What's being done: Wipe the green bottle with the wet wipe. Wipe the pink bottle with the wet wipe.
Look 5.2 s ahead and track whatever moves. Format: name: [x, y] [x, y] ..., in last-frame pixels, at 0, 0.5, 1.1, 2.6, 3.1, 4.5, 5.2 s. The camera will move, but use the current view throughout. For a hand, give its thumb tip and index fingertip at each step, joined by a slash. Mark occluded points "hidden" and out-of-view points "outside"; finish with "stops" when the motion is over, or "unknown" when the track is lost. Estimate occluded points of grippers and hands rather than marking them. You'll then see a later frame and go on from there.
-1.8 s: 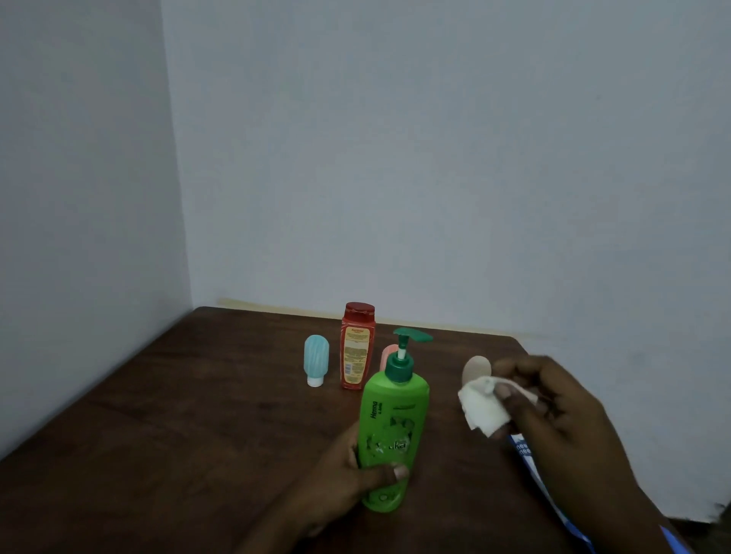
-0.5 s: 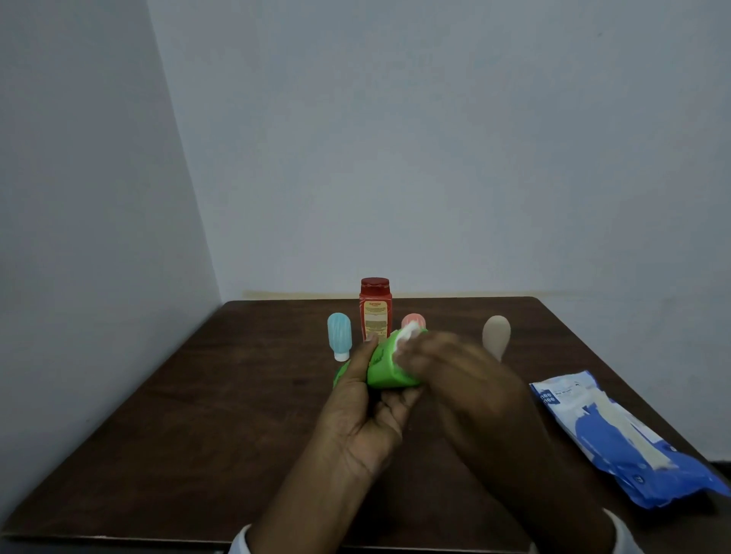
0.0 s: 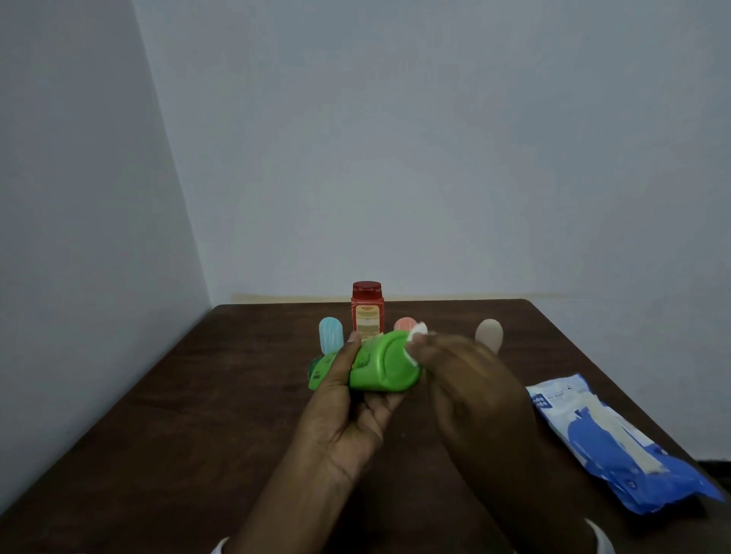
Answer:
green pump bottle: [363, 367] [352, 349] [437, 358] [449, 312] stops
white wet wipe: [416, 340] [420, 387] [476, 415] [472, 422] [448, 367] [456, 387] [461, 372]
left hand: [366, 337]/[380, 341] [374, 336]/[375, 325] [444, 397]/[434, 359] [446, 356]/[437, 337] [452, 359]/[442, 342] [450, 362]/[441, 340] [417, 359]/[396, 359]
right hand: [443, 362]/[422, 334] [445, 409]/[424, 382] [488, 422]/[474, 404] [484, 425]/[471, 410] [461, 368]/[449, 358] [460, 379]/[453, 378] [466, 367]/[464, 358]

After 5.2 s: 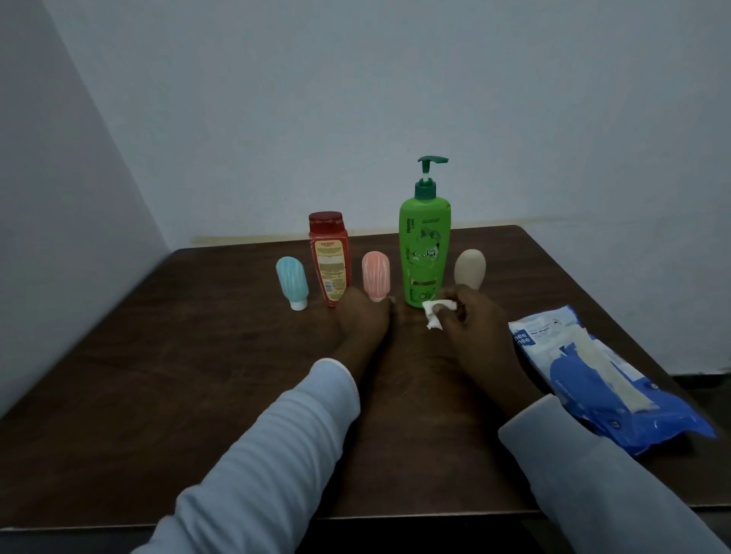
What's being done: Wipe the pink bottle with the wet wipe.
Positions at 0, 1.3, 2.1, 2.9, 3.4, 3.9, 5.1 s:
white wet wipe: [435, 311] [330, 330] [343, 331] [370, 391] [371, 390] [338, 352] [350, 400]
small pink bottle with white cap: [376, 276] [342, 363] stops
left hand: [391, 298]/[368, 299] [312, 348]/[330, 328] [312, 349]/[331, 330] [313, 347]/[332, 330] [315, 346]/[333, 329] stops
right hand: [440, 304]/[439, 294] [342, 328]/[332, 318] [353, 332]/[337, 328] [377, 373]/[362, 379] [381, 378]/[364, 383] [352, 352]/[336, 354] [353, 386]/[348, 394]

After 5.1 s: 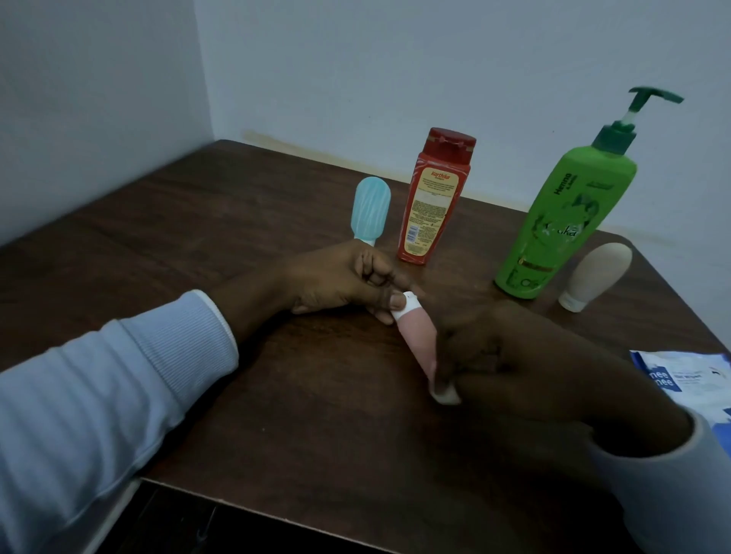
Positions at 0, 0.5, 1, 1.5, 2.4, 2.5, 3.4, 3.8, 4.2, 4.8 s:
white wet wipe: [444, 393] [435, 366] [428, 332] [421, 318] [492, 388] [479, 324] [444, 298] [439, 313] [427, 339] [430, 318]
small pink bottle with white cap: [419, 337] [419, 336] [430, 343] [427, 349] [431, 345] [430, 343] [438, 343] [437, 343] [430, 349] [430, 349]
left hand: [394, 301]/[416, 294] [395, 300]/[418, 293] [397, 298]/[413, 297] [386, 313]/[413, 297] [387, 311]/[414, 294] [391, 306]/[416, 292] [415, 292]/[427, 295] [397, 310]/[422, 295] [397, 309]/[420, 295] [401, 302]/[419, 297]
right hand: [455, 375]/[440, 382] [459, 362]/[434, 364] [444, 339]/[421, 336] [445, 323]/[419, 315] [487, 343]/[472, 357] [498, 307]/[476, 314] [458, 298]/[442, 286] [459, 318]/[437, 306] [443, 339]/[427, 333] [441, 335]/[429, 325]

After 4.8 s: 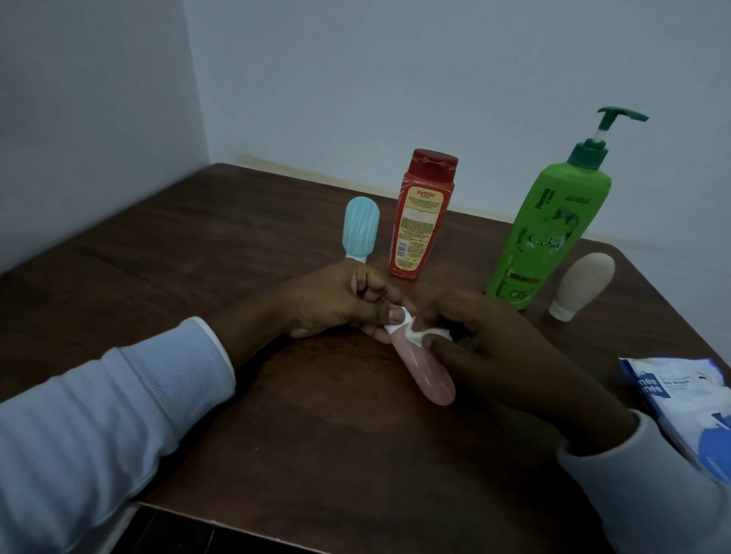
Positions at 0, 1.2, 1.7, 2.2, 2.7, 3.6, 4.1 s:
white wet wipe: [419, 334] [418, 329] [436, 341] [438, 371] [403, 380] [455, 398] [442, 338]
small pink bottle with white cap: [421, 363] [422, 362] [420, 361] [416, 363] [399, 345] [420, 357] [424, 357]
right hand: [430, 349]/[418, 340] [421, 333]/[422, 334] [438, 342]/[432, 341] [437, 368]/[424, 368] [418, 385]/[403, 381] [466, 373]/[446, 371] [458, 346]/[441, 340]

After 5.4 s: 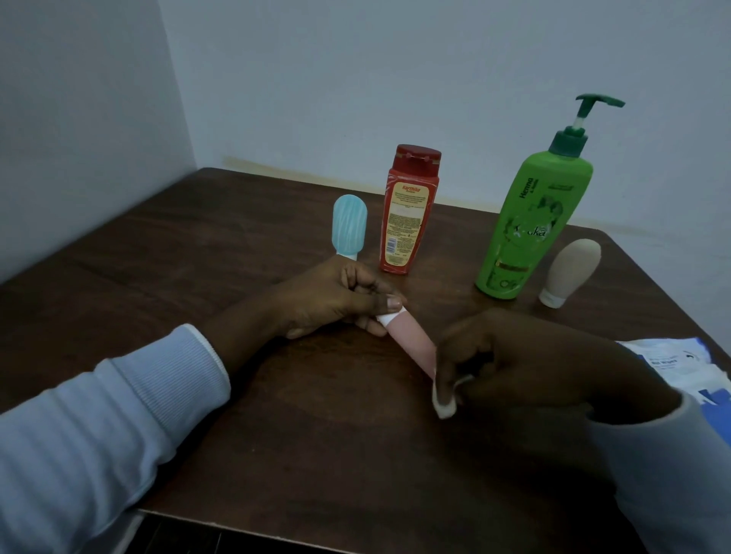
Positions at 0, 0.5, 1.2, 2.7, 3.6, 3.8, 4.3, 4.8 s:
white wet wipe: [444, 402] [448, 377] [448, 361] [452, 275] [474, 247] [465, 256] [441, 261] [451, 267]
small pink bottle with white cap: [416, 342] [422, 342] [423, 346] [416, 286] [446, 243] [441, 245] [417, 263] [407, 251]
left hand: [391, 305]/[402, 305] [404, 297]/[402, 312] [407, 294]/[394, 318] [382, 249]/[389, 268] [421, 275]/[438, 270] [415, 274]/[432, 262] [418, 286]/[422, 259] [401, 268]/[406, 251]
right hand: [448, 371]/[431, 372] [466, 375]/[453, 383] [450, 337]/[449, 348] [462, 279]/[457, 268] [476, 249]/[474, 241] [463, 256]/[462, 251] [442, 275]/[439, 268] [462, 275]/[460, 260]

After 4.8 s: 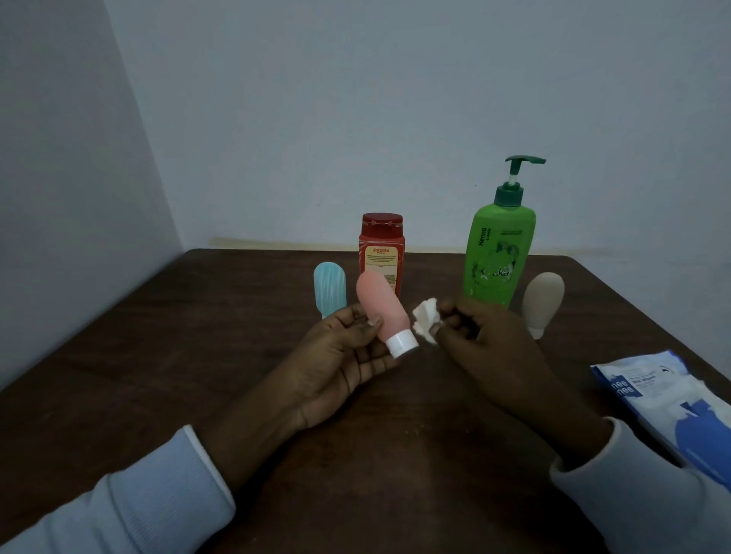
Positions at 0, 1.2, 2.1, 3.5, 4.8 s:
white wet wipe: [426, 319] [391, 351] [416, 322] [427, 349] [414, 346]
small pink bottle with white cap: [384, 310] [368, 315] [380, 314] [376, 315] [367, 309]
left hand: [380, 327]/[384, 309] [380, 318]/[385, 306] [376, 324]/[384, 299] [377, 321]/[371, 281] [365, 313]/[353, 285]
right hand: [437, 325]/[432, 312] [418, 353]/[394, 338] [440, 329]/[419, 316] [430, 334]/[411, 325] [427, 337]/[426, 341]

